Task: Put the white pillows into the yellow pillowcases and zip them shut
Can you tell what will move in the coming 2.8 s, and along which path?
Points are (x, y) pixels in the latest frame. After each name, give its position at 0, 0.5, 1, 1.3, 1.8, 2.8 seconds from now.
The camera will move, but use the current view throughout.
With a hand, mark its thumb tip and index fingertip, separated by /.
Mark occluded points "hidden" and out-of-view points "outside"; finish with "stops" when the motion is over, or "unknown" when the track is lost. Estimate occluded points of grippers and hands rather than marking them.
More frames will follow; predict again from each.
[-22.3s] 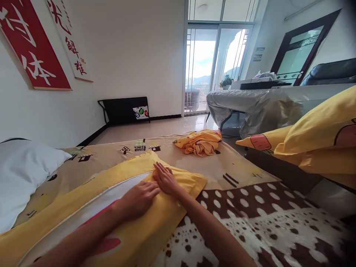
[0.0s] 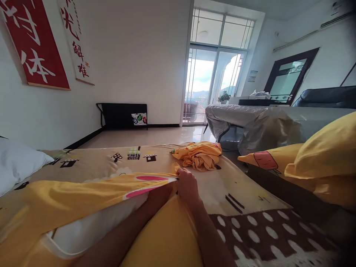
yellow pillowcase with white pillow inside: (100, 221) (101, 226) (100, 228) (97, 227) (99, 226) (98, 230)

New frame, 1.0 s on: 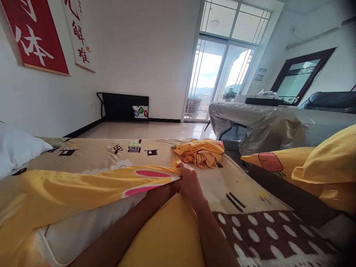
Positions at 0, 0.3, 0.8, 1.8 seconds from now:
left hand: (180, 183)/(179, 175) (180, 182)/(178, 173) (179, 191)/(181, 193) (177, 187)/(182, 180)
right hand: (181, 180)/(175, 170) (181, 175)/(176, 171) (179, 176)/(174, 168) (182, 179)/(177, 177)

